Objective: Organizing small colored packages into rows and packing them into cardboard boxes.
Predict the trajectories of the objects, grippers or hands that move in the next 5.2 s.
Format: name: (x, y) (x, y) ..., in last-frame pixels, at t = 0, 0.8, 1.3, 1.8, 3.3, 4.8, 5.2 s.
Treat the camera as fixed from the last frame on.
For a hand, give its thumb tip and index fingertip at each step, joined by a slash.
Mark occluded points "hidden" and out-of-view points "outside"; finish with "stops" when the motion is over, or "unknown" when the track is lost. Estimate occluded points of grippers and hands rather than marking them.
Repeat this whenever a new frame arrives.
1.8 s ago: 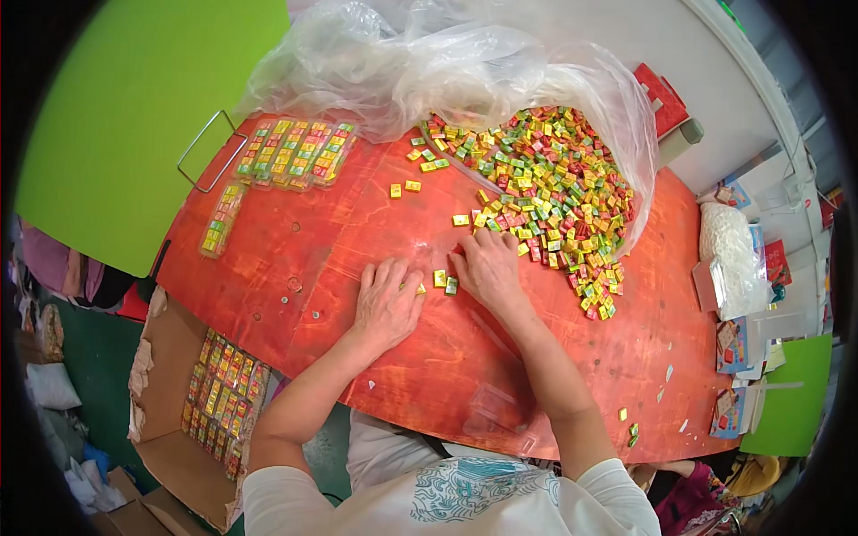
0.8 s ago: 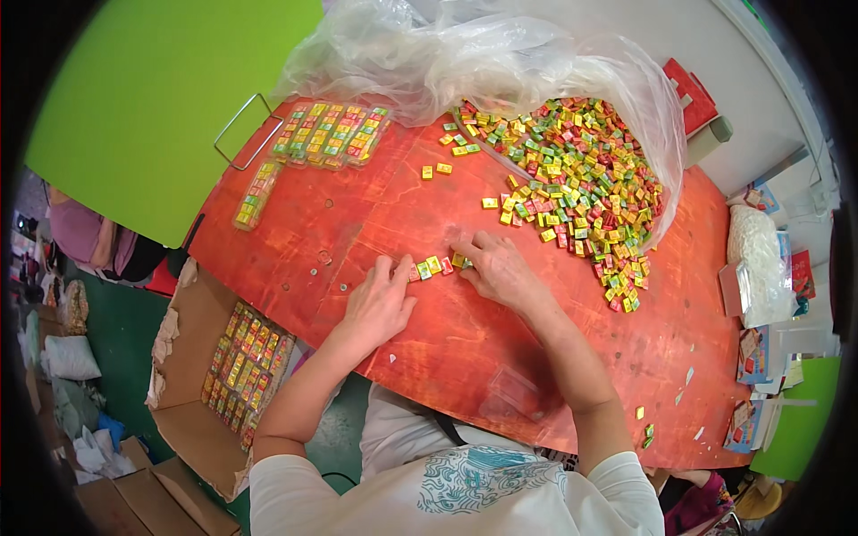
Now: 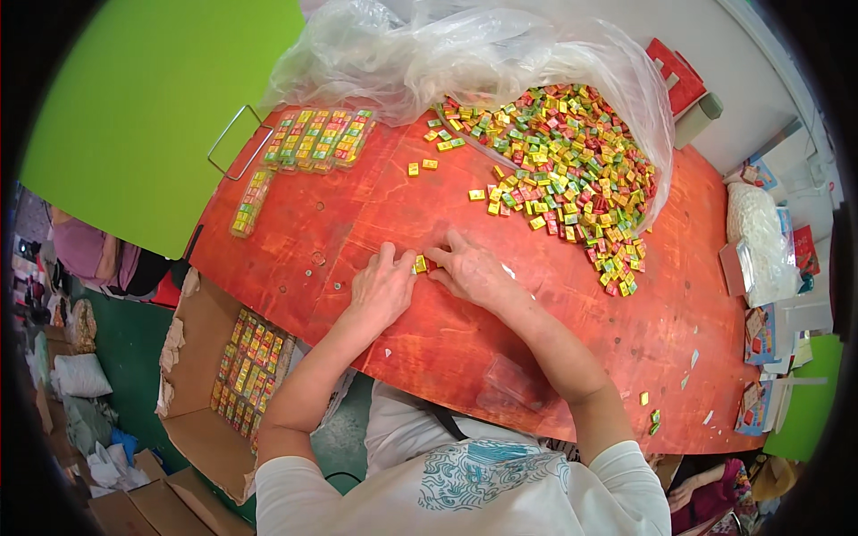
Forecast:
row of small colored packages: (421, 264) (520, 301) (516, 304) (514, 300) (480, 311) stops
left hand: (411, 279)/(411, 256) (508, 290)/(527, 283) (496, 298)/(521, 286) (493, 308)/(518, 279) (453, 327)/(449, 285) (452, 322)/(463, 296) (451, 321)/(459, 293)
right hand: (434, 275)/(429, 253) (525, 311)/(535, 296) (520, 319)/(528, 294) (519, 320)/(525, 293) (504, 334)/(501, 313) (499, 336)/(499, 312) (480, 339)/(476, 308)

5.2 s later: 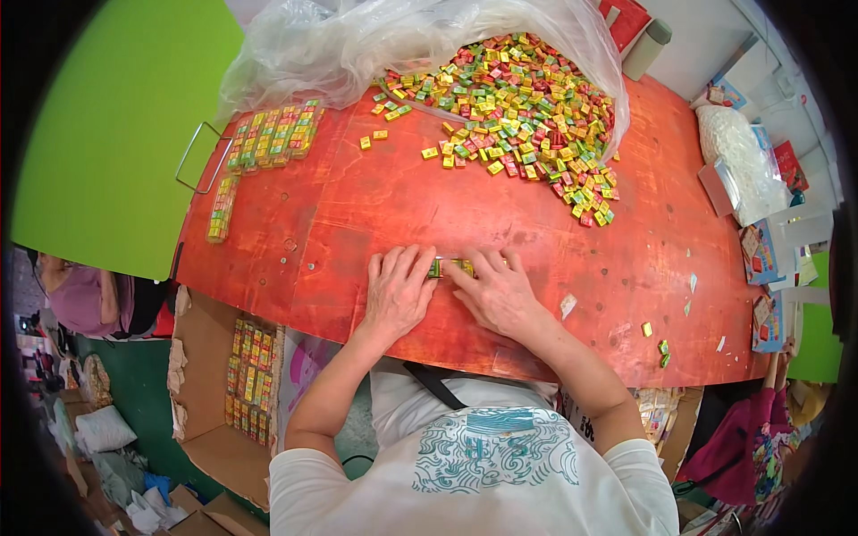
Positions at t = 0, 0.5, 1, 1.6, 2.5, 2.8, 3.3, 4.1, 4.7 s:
clear plastic tray: (450, 268) (467, 264) (487, 265) (476, 259) (354, 228) stops
clear plastic tray: (496, 328) (496, 328) (496, 328) (496, 328) (496, 328) (496, 328) (496, 280) (500, 293) (500, 293)
row of small colored packages: (450, 268) (470, 264) (489, 268) (480, 257) (354, 228) stops
left hand: (429, 281)/(431, 251) (442, 289)/(443, 249) (465, 282)/(472, 255) (453, 278)/(460, 244) (449, 176)/(440, 141) (479, 217)/(473, 178) (445, 234)/(449, 198) (462, 205)/(467, 194) (442, 208)/(448, 200)
right hand: (461, 293)/(449, 262) (499, 272)/(494, 244) (514, 285)/(509, 260) (509, 296)/(504, 268) (478, 183)/(476, 153) (492, 211)/(490, 180) (500, 278)/(497, 261) (497, 226)/(492, 210) (494, 233)/(490, 215)

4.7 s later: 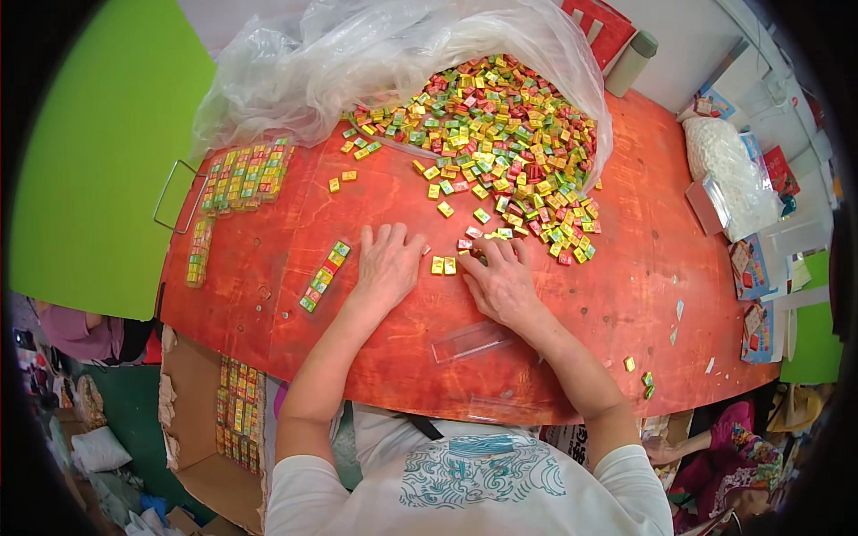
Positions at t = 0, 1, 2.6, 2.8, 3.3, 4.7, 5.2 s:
left hand: (415, 251)/(421, 242) (432, 277)/(430, 256) (429, 278)/(424, 253) (439, 271)/(434, 249) (451, 278)/(447, 248) (453, 274)/(451, 250) (455, 274)/(454, 250)
right hand: (469, 275)/(463, 259) (462, 239)/(468, 230) (454, 258)/(457, 245) (464, 274)/(459, 256) (471, 267)/(469, 244) (493, 257)/(493, 246) (487, 252)/(494, 241)

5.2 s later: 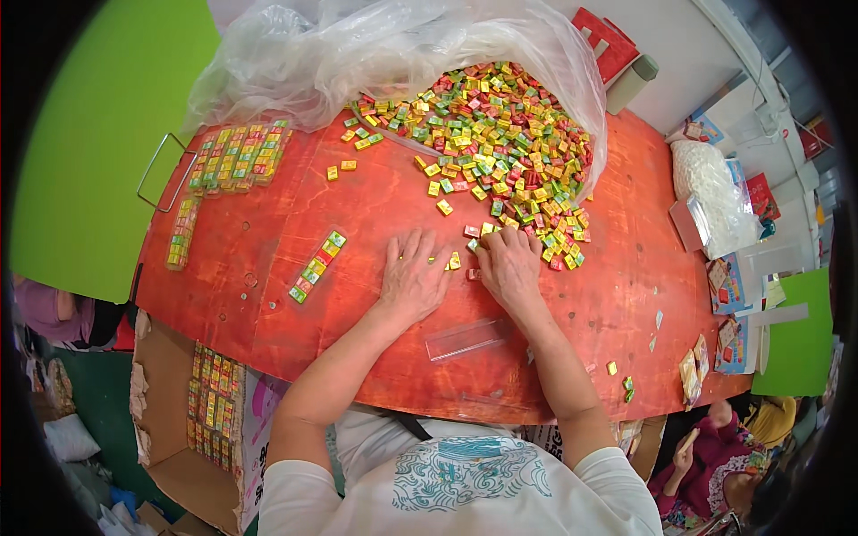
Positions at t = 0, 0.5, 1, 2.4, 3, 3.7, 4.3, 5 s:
clear plastic tray: (466, 338) (466, 338) (466, 338) (466, 338) (466, 338) (466, 338) (470, 364) (442, 351)
row of small colored packages: hidden hidden (457, 259) (436, 262) (437, 266) (462, 332) (474, 364) (444, 351)
left hand: (447, 273)/(447, 248) (447, 273)/(447, 248) (447, 272)/(449, 248) (419, 277)/(418, 255) (422, 279)/(423, 260) (453, 348)/(453, 328) (457, 384)/(462, 354) (429, 386)/(414, 343)
right hand: (480, 252)/(487, 242) (471, 260)/(481, 253) (492, 266)/(492, 251) (453, 275)/(454, 251) (449, 274)/(445, 255) (479, 336)/(476, 318) (490, 374)/(492, 346) (482, 335)/(482, 321)

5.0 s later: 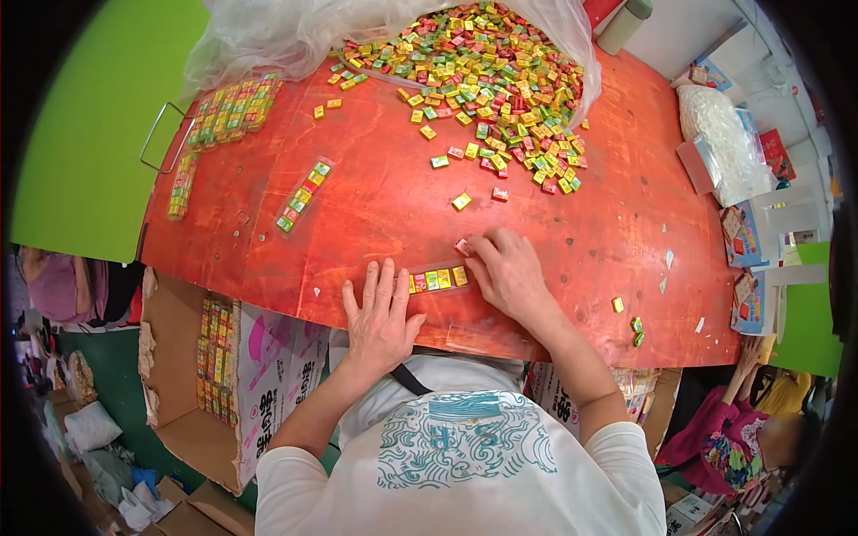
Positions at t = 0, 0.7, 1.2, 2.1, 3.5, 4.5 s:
clear plastic tray: (432, 280) (444, 272) (443, 270) (410, 264) (212, 173) (203, 186)
row of small colored packages: (434, 280) (441, 274) (439, 272) (411, 264) (211, 173) (203, 186)
small red package: (464, 247) (466, 267) (456, 262) (439, 253) hidden hidden
left hand: (420, 319)/(402, 271) (443, 293)/(452, 269) (443, 290)/(448, 267) (407, 291)/(407, 253) (227, 192)/(213, 177) (435, 139)/(435, 112)
right hand: (472, 261)/(471, 245) (470, 273)/(477, 268) (465, 272)/(466, 264) (478, 212)/(478, 195) (480, 217)/(479, 197) (463, 155)/(468, 130)

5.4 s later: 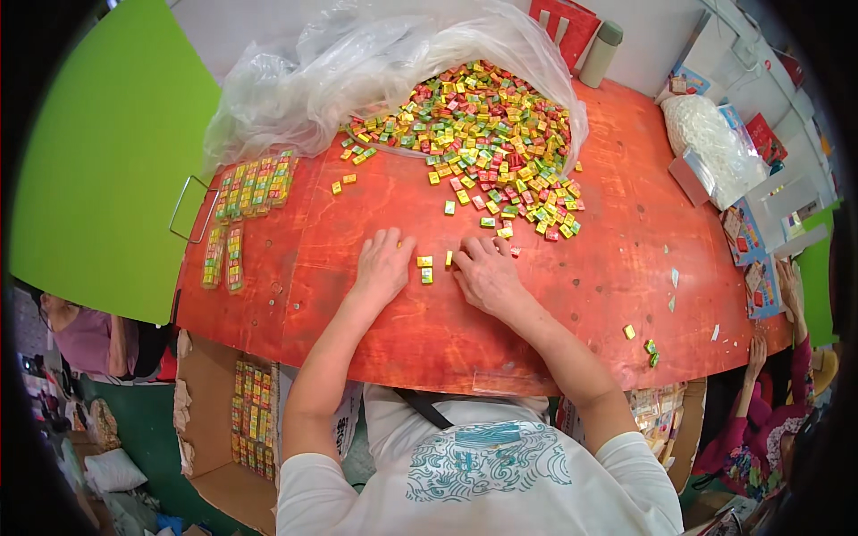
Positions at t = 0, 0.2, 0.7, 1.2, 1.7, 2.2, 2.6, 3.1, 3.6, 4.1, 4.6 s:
clear plastic tray: (509, 383) (509, 383) (509, 383) (500, 378) (493, 355) (483, 355) stops
small yellow package: hidden hidden (417, 286) (419, 285) (419, 285) (420, 290) (425, 291) (431, 292) (447, 289) (443, 286) (437, 286)
small yellow package: hidden hidden hidden (483, 275) (483, 275) (453, 282) (452, 283) (451, 283) hidden hidden hidden
small red package: hidden hidden hidden (468, 264) (468, 264) (468, 264) (464, 267) (460, 271) (455, 278) (455, 279) (447, 279)
left hand: (403, 259)/(411, 245) (404, 279)/(400, 264) (414, 295)/(404, 284) (488, 384)/(507, 363) (472, 373)/(489, 353) (424, 302)/(417, 273) (434, 299)/(429, 269) (434, 303)/(427, 279) (455, 297)/(443, 269) (449, 293)/(438, 272) (441, 296)/(429, 275)
right hand: (457, 272)/(456, 258) (434, 284)/(437, 266) (447, 300)/(440, 282) (477, 234)/(476, 216) (522, 280)/(520, 267) (470, 300)/(469, 286) (448, 287)/(442, 269) (474, 284)/(466, 267) (467, 285)/(467, 273) (472, 269)/(475, 258) (459, 289)/(462, 279)

